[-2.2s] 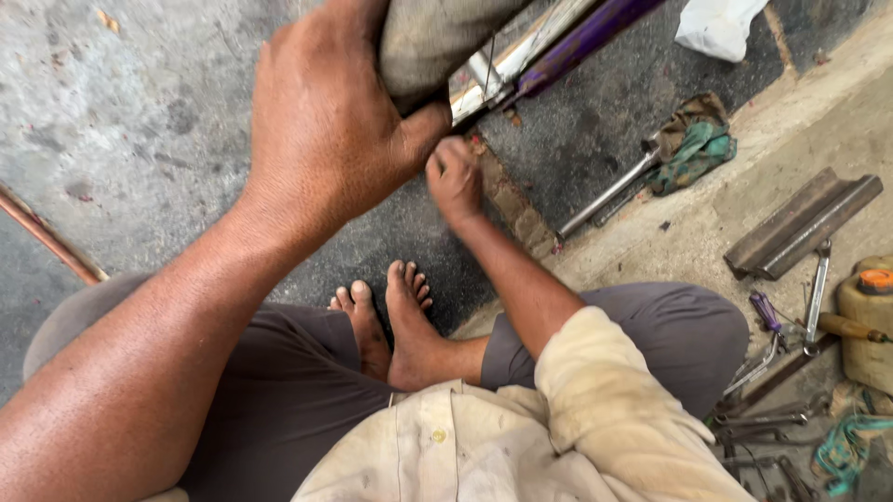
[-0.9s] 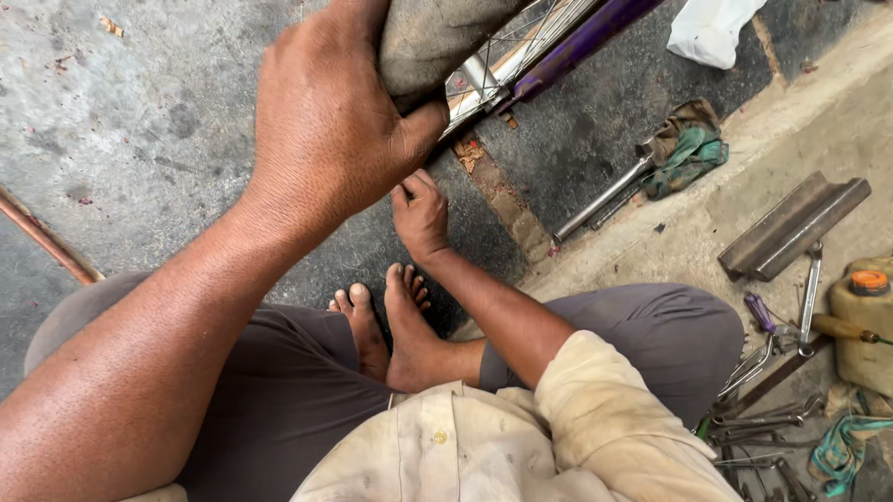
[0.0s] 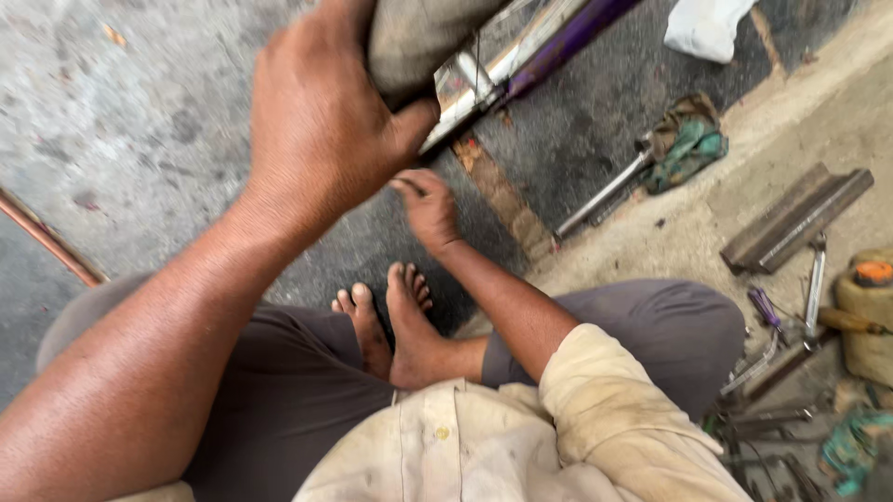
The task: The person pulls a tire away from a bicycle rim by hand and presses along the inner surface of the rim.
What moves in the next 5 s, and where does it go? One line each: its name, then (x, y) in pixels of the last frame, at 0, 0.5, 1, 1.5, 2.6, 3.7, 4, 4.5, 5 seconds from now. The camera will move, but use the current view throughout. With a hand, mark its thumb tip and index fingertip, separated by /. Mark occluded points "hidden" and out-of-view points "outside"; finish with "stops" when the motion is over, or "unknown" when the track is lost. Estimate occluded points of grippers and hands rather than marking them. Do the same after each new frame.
left hand: (422, 85)/outside (418, 88)/(391, 2) (422, 90)/outside (413, 86)/(390, 2) (409, 92)/(387, 1) (408, 87)/(383, 4) (414, 91)/(388, 8) (415, 98)/(382, 8) (414, 99)/(378, 17)
right hand: (393, 183)/(396, 182) (393, 182)/(393, 180) (391, 184)/(390, 184) (389, 186)/(389, 183) (394, 181)/(396, 188) (399, 177)/(398, 177) (412, 181)/(407, 170) (416, 167)/(417, 158) (408, 170)/(412, 168)

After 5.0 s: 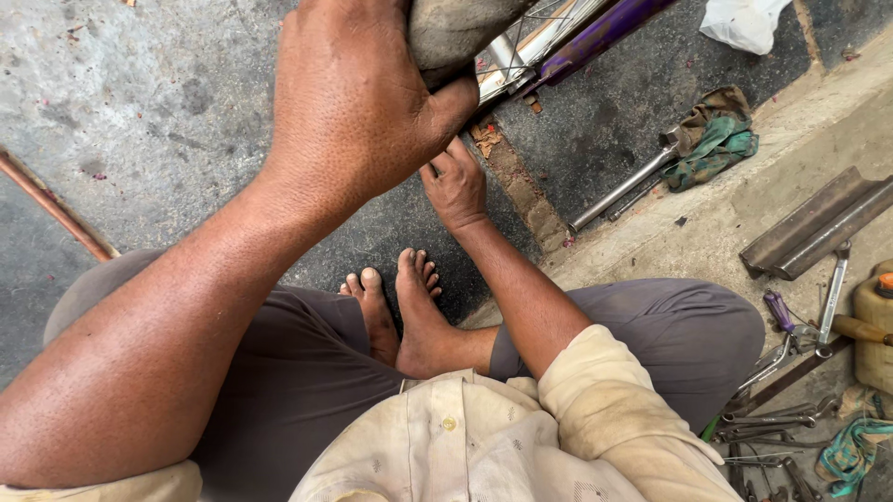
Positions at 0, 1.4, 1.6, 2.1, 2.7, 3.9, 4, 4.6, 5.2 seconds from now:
spoked bicycle wheel with worn tire on purple fork: (498, 50) (502, 49) (499, 61) (507, 53) (509, 41) (509, 34) (507, 37) (498, 42) (495, 50)
small piece of brown sandpaper: hidden hidden hidden hidden hidden (459, 124) (464, 121) (420, 149) (415, 151)
left hand: (446, 82)/outside (446, 79)/outside (443, 81)/outside (447, 76)/outside (437, 66)/outside (432, 49)/outside (432, 53)/outside (421, 66)/outside (417, 68)/outside
right hand: (424, 158)/(427, 157) (405, 167)/(403, 159) (407, 176)/(403, 168) (399, 169)/(399, 160) (406, 167)/(406, 161) (463, 131)/(463, 123) (465, 126)/(466, 116) (425, 148)/(422, 143) (417, 154)/(414, 144)

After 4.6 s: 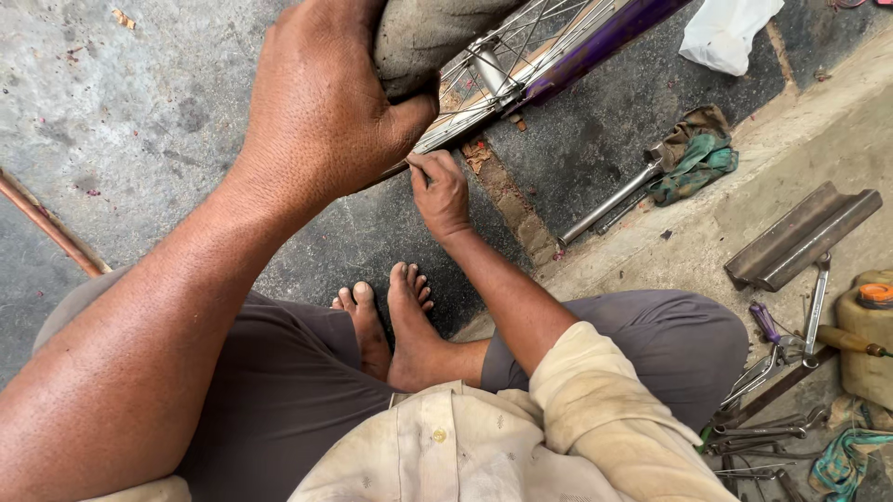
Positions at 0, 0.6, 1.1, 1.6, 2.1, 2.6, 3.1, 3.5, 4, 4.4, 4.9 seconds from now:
small piece of brown sandpaper: (410, 163) (406, 165) (411, 163) (415, 161) (420, 159) (407, 166) (421, 159) (388, 170) (400, 167) (392, 167) hidden
left hand: (411, 89)/outside (407, 90)/(391, 3) (407, 88)/outside (406, 85)/outside (407, 87)/(390, 1) (408, 90)/(392, 4) (408, 93)/(387, 8) (407, 86)/outside (404, 86)/(384, 6) (409, 89)/(390, 1) (424, 90)/outside
right hand: (415, 162)/(413, 157) (408, 168)/(405, 159) (404, 175)/(399, 166) (415, 167)/(409, 160) (421, 165)/(416, 155) (415, 167)/(410, 158) (419, 167)/(413, 158) (400, 176)/(393, 167) (402, 176)/(395, 165) (389, 200)/(395, 158) (392, 193)/(400, 150)

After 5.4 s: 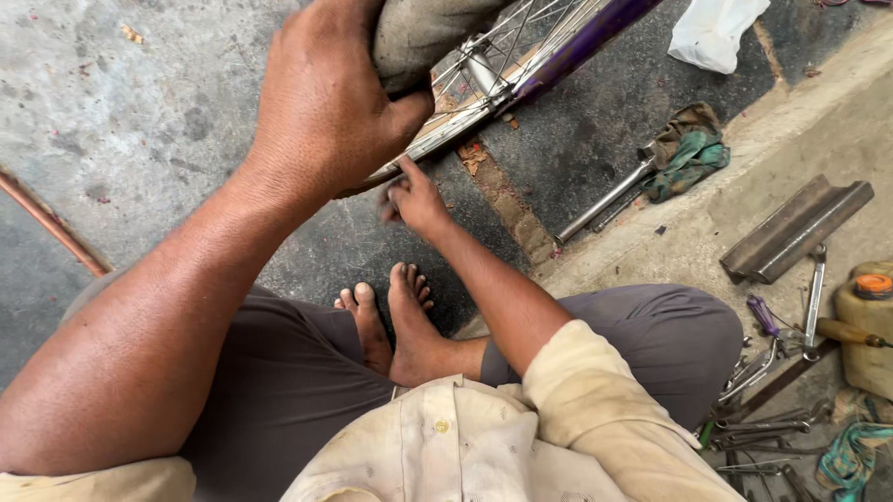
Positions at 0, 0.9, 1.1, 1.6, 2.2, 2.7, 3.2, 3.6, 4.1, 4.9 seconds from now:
spoked bicycle wheel with worn tire on purple fork: (477, 68) (484, 57) (487, 57) (485, 57) (482, 53) (489, 58) (482, 43) stops
small piece of brown sandpaper: hidden (388, 159) (391, 143) (401, 141) (396, 139) (406, 146) (406, 148) (420, 132) (415, 131) (420, 141)
left hand: (407, 82)/(396, 2) (402, 68)/outside (404, 67)/outside (401, 65)/outside (401, 58)/outside (401, 61)/outside (382, 45)/outside (389, 47)/outside (383, 43)/outside (381, 35)/outside
right hand: (392, 197)/(391, 154) (396, 198)/(395, 152) (395, 175)/(397, 138) (410, 180)/(407, 134) (402, 174)/(396, 125) (406, 182)/(410, 137) (411, 165)/(410, 140) (428, 167)/(421, 131) (428, 166)/(419, 121) (423, 182)/(428, 132)

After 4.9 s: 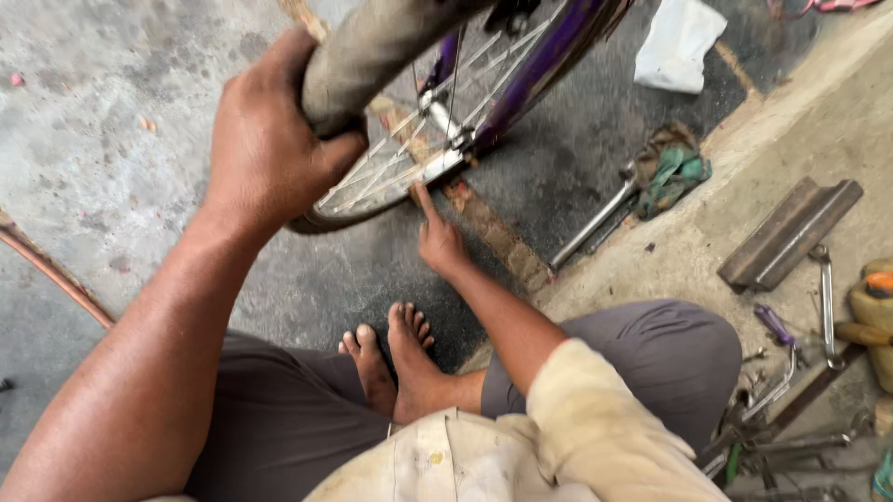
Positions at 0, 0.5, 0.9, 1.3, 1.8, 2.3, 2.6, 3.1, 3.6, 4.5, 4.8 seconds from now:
spoked bicycle wheel with worn tire on purple fork: (440, 114) (437, 113) (441, 124) (461, 111) (448, 131) (442, 124) (440, 125) (441, 120) (445, 126) (444, 122) (443, 116)
small piece of brown sandpaper: (416, 190) (439, 183) (461, 176) (471, 169) (454, 187) (442, 200) (434, 207) (421, 227) (421, 227) (420, 223) (442, 197)
left hand: (346, 117)/(329, 56) (362, 117)/(336, 53) (425, 103)/(376, 29) (375, 183)/(314, 130) (396, 154)/(354, 112) (402, 159)/(357, 109) (399, 154)/(359, 109) (393, 147)/(359, 106) (392, 154)/(361, 112) (389, 149)/(358, 109) (380, 141)/(350, 100)
right hand: (422, 227)/(422, 181) (437, 220)/(440, 220) (474, 169)/(463, 165) (488, 166)/(479, 158) (458, 189)/(460, 181) (434, 189)/(436, 190) (423, 198)/(425, 201) (417, 202)/(413, 211) (416, 207)/(414, 215) (420, 198)/(417, 206) (443, 195)/(442, 192)

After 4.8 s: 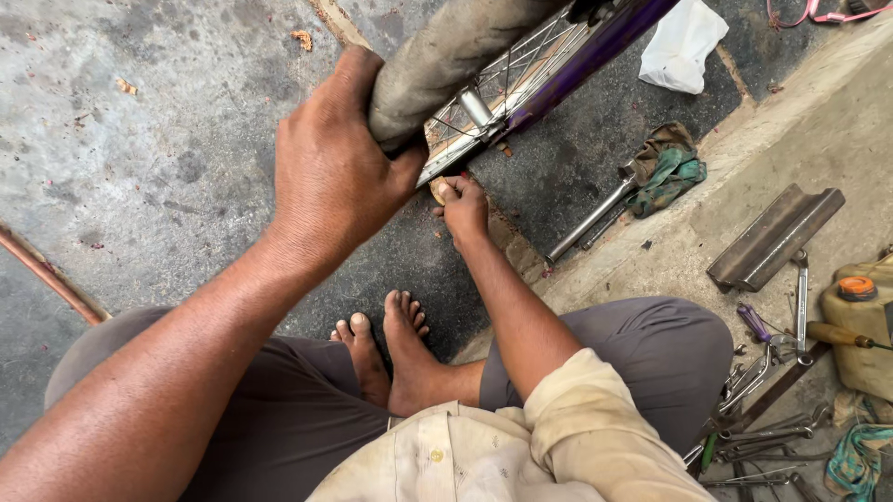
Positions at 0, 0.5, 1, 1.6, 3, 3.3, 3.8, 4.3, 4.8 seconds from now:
small piece of brown sandpaper: (440, 188) (419, 183) (411, 175) (416, 180) (418, 174) (409, 186) (403, 183) (387, 173) (387, 174)
left hand: (407, 126)/(383, 83) (400, 105)/(374, 67) (400, 106)/(383, 50) (394, 103)/(379, 51) (391, 108)/(382, 51) (387, 96)/(371, 42) (394, 97)/(383, 34) (387, 93)/(376, 42) (391, 98)/(376, 45)
right hand: (441, 186)/(439, 183) (424, 215)/(423, 179) (428, 212)/(415, 172) (416, 218)/(422, 172) (417, 191)/(418, 166) (418, 200)/(413, 186) (409, 211)/(409, 174) (404, 213)/(391, 172) (406, 216)/(396, 173)

